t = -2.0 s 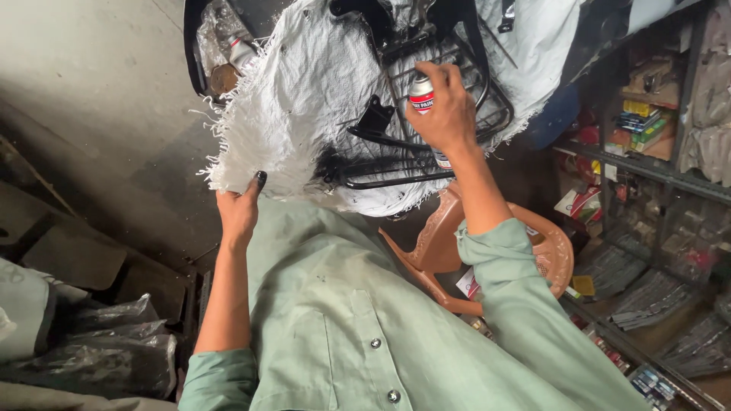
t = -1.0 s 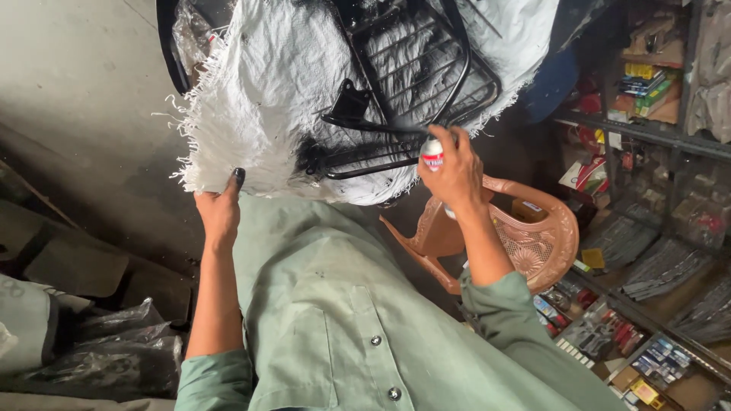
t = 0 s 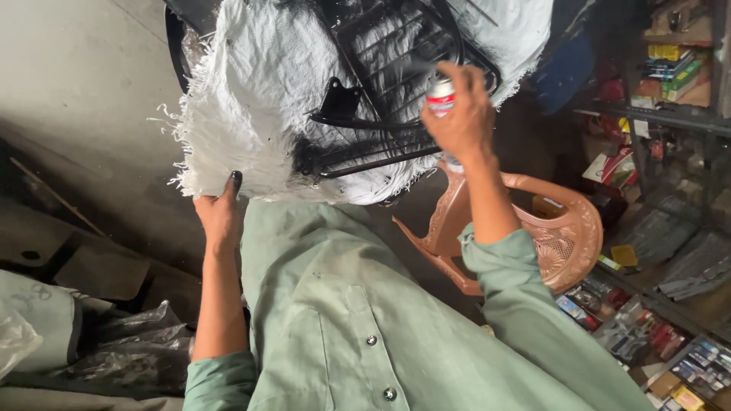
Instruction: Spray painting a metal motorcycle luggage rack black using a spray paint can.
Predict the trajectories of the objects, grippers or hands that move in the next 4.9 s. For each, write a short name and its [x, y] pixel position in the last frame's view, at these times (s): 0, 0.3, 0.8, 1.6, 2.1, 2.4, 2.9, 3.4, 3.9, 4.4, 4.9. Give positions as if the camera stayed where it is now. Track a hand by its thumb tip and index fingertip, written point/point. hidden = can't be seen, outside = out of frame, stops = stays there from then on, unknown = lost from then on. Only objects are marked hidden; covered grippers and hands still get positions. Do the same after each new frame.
red and white spray paint can: [445, 116] [466, 103] [469, 74] [418, 79] [531, 132] [519, 149] [514, 128] [507, 116] [529, 124] [517, 137] [517, 148]
white frayed woven sack: [311, 91] [311, 90] [313, 90] [320, 85] [325, 93] [333, 98] [353, 109] [357, 109] [358, 114] stops
left hand: [235, 174]/[224, 160] [237, 175]/[227, 163] [242, 177]/[234, 170] [234, 173]/[230, 166] [220, 172]/[219, 159] [223, 178]/[218, 168] [245, 191]/[233, 183] [252, 197]/[232, 186] stops
right hand: [430, 103]/[445, 64] [448, 84]/[462, 47] [449, 52]/[471, 8] [400, 59]/[415, 12] [516, 109]/[551, 74] [504, 131]/[531, 103] [498, 114]/[521, 85] [491, 102]/[513, 73] [514, 105]/[539, 80] [503, 121]/[525, 96] [501, 135]/[525, 109]

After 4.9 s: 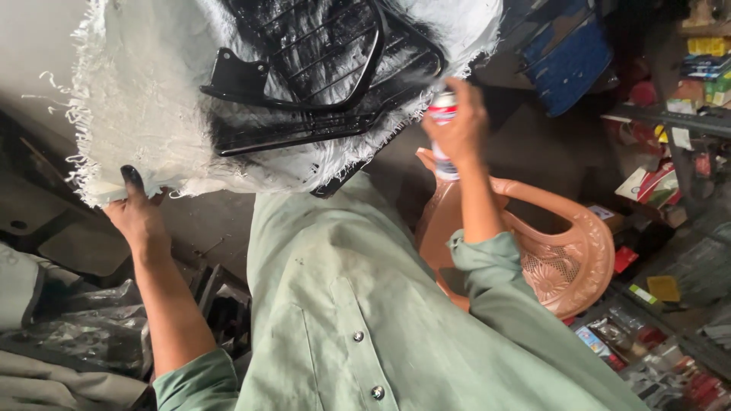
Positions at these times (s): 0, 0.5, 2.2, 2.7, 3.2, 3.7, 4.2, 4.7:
red and white spray paint can: [444, 129] [433, 151] [454, 181] [435, 165] [409, 103] [413, 119] [363, 176] [387, 177]
white frayed woven sack: [234, 82] [237, 90] [274, 2] [274, 2] [274, 2] [308, 77] [302, 96] [299, 96]
black curved tube frame with brackets: [294, 48] [294, 48] [265, 13] [244, 23] [219, 34] stops
left hand: [127, 170]/[115, 161] [134, 163]/[119, 165] outside unknown
right hand: [427, 114]/[447, 79] [415, 137]/[436, 98] [442, 160]/[477, 128] [417, 147]/[448, 108] [386, 89]/[408, 41] [395, 103]/[403, 61] [347, 166]/[345, 128] [368, 167]/[372, 131]

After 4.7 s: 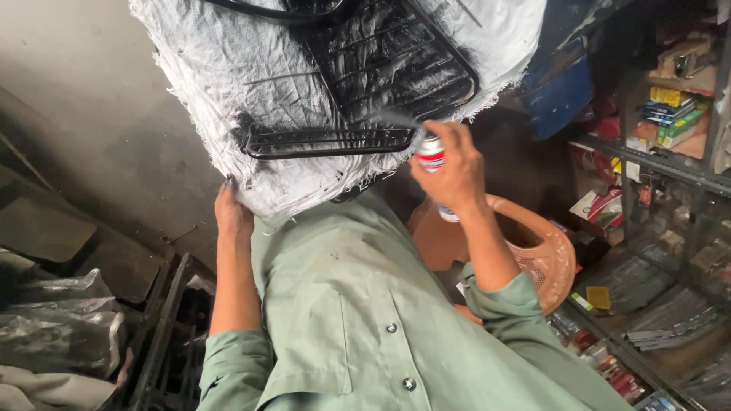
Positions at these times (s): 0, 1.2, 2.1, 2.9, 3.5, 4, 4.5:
red and white spray paint can: [435, 169] [373, 133] [291, 3] [266, 32] [386, 108] [416, 75] [426, 66]
white frayed woven sack: [331, 82] [317, 73] [278, 91] [275, 81] [298, 68] [292, 83] [294, 93]
left hand: [231, 179]/[240, 170] [223, 175]/[229, 166] [202, 184]/[195, 172] [201, 179]/[196, 166] [232, 182]/[233, 176] [217, 199]/[218, 193] [214, 206]/[214, 201]
right hand: [415, 158]/[431, 123] [362, 137]/[352, 99] [283, 48]/[234, 20] [272, 57]/[220, 25] [366, 98]/[355, 47] [396, 59]/[402, 10] [414, 68]/[408, 26]

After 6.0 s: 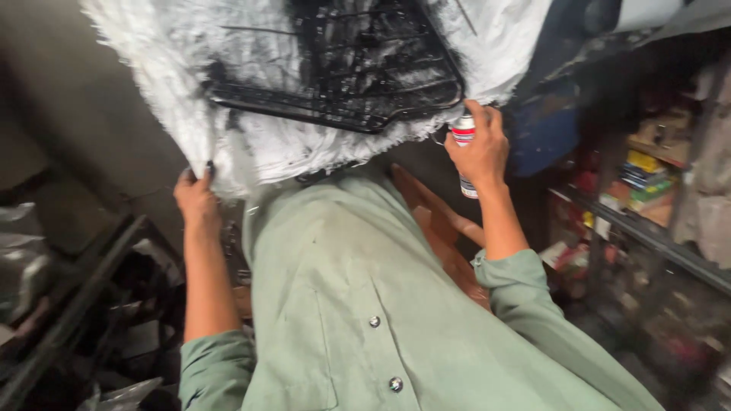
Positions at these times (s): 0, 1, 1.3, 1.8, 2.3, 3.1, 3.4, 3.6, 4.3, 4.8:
red and white spray paint can: [467, 151] [487, 182] [503, 170] [515, 155] [515, 162] [504, 173] [503, 173] [500, 169] [512, 122] [529, 5]
white frayed woven sack: [314, 63] [355, 71] outside stops
black metal grid luggage rack: [368, 55] [368, 55] [368, 55] [356, 52] [354, 73] [359, 59] [334, 40] [327, 35] [318, 35] [326, 30]
left hand: [208, 167]/[204, 159] [282, 156]/[279, 152] [295, 145]/[298, 136] [267, 152]/[298, 130] [315, 144]/[319, 139] [380, 74]/[372, 63] [396, 63]/[384, 49] [401, 52]/[388, 43] [395, 59]/[380, 49] [403, 52]/[385, 42]
right hand: [450, 135]/[466, 101] [473, 160]/[517, 126] [484, 154]/[525, 115] [495, 154]/[515, 113] [493, 160]/[518, 119] [484, 162]/[527, 126] [485, 161]/[529, 131] [482, 158]/[524, 128] [488, 117]/[542, 83] [494, 8]/outside

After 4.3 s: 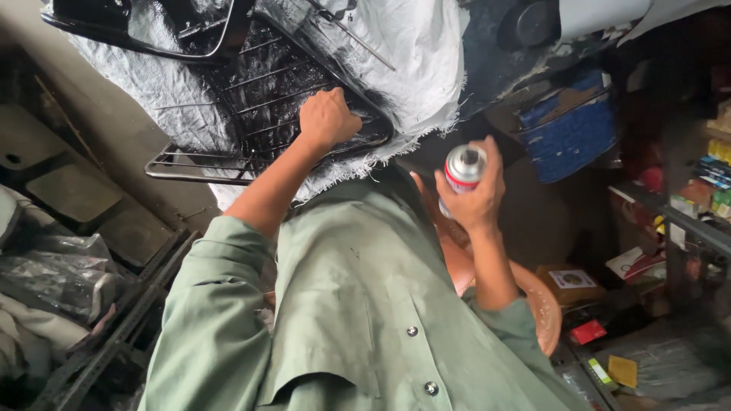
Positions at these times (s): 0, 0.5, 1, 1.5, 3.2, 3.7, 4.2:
red and white spray paint can: [460, 179] [448, 63] [451, 72] stops
black metal grid luggage rack: [286, 100] [290, 97] [293, 97] [295, 98] [306, 120] [310, 125] [304, 124]
black curved tube frame with brackets: [160, 32] [160, 32] [160, 32] [160, 32] hidden hidden [201, 18]
right hand: [439, 171]/[488, 137] [414, 70]/[486, 26] [423, 105]/[498, 63] [405, 147]/[395, 140] [421, 143]/[410, 151] [421, 155]/[410, 158] [413, 152]/[401, 155]

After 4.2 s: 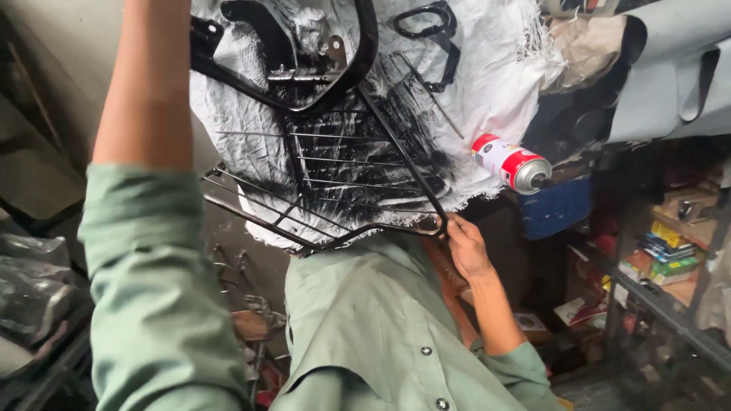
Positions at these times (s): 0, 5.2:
black curved tube frame with brackets: [280, 63] [350, 241]
left hand: outside [369, 216]/[373, 210]

